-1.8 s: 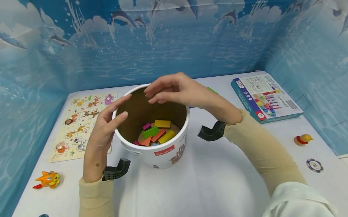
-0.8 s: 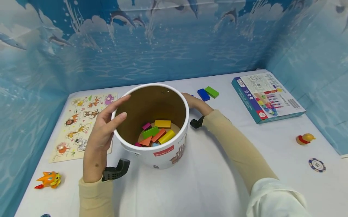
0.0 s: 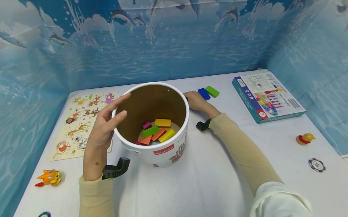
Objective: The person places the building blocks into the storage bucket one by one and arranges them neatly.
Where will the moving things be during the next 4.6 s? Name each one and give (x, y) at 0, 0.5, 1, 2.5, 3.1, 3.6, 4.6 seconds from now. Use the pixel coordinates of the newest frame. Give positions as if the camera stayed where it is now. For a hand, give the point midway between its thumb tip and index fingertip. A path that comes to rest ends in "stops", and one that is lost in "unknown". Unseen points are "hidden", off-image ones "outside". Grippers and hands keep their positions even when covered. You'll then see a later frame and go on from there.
orange triangular block: hidden (185, 95) (187, 75) (155, 123) stops
blue rectangular block: (193, 103) (193, 103) (193, 103) (193, 103) (196, 103) (197, 104) (161, 92)
right hand: (185, 101) (186, 97) (189, 75) (193, 76) (196, 102) (197, 104) (164, 90)

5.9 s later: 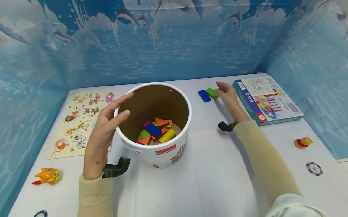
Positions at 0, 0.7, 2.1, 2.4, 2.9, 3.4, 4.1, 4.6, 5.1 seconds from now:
green rectangular block: (213, 93) (215, 94) (159, 112) (159, 113) (171, 136) hidden hidden hidden hidden
blue rectangular block: (204, 96) (204, 96) (204, 96) (204, 96) (204, 96) (204, 96) (202, 99) (187, 79) (154, 119)
right hand: (221, 86) (223, 92) (159, 102) (155, 104) (198, 76) (209, 95) (212, 90) (197, 69) (155, 106)

